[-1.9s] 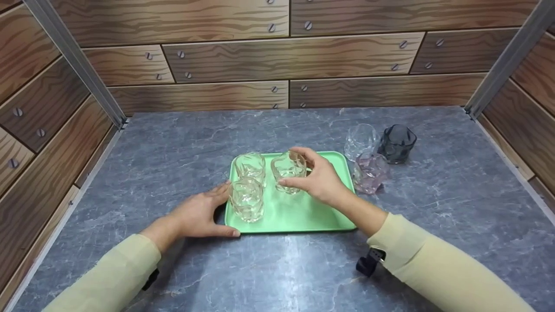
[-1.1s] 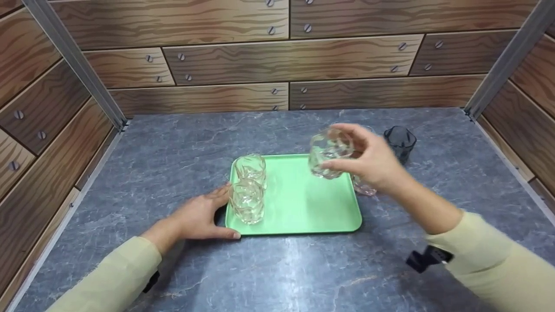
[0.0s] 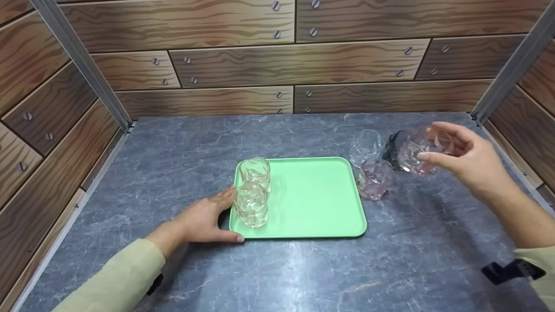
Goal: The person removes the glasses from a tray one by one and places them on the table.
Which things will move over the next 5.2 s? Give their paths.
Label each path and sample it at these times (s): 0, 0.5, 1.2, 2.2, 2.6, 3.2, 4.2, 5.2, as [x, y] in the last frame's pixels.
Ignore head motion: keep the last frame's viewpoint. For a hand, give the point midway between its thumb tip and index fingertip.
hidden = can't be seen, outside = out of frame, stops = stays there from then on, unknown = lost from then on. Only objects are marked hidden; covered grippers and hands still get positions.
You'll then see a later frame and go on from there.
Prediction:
pale pink faceted glass: [424, 151] [426, 165] [418, 178] [414, 181] stops
right hand: [429, 145] [432, 158] [425, 170] [423, 174] [429, 157] [348, 167] [261, 199] [260, 201]

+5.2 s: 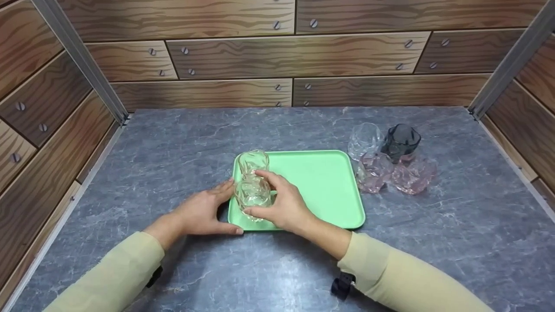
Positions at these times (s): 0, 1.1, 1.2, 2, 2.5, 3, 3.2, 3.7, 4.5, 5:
pale pink faceted glass: [253, 198] [282, 198] [285, 194] [347, 187] [375, 191] [388, 200] [389, 201] [386, 206] stops
right hand: [259, 193] [287, 195] [289, 191] [349, 184] [377, 189] [389, 195] [390, 197] stops

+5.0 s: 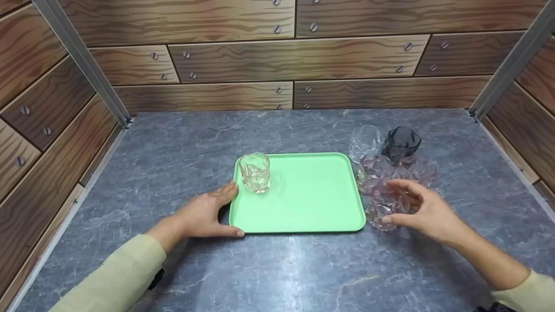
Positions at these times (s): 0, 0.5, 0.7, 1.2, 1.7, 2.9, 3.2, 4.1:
right hand: [389, 203] [395, 195] [396, 184] [353, 157] [282, 151] [262, 168] stops

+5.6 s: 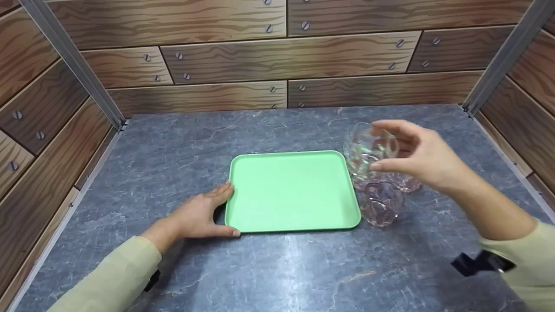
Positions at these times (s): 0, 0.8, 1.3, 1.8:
pale pink faceted glass: [370, 153] [424, 173] [430, 189] [427, 199]
right hand: [376, 151] [430, 167] [436, 182] [433, 193]

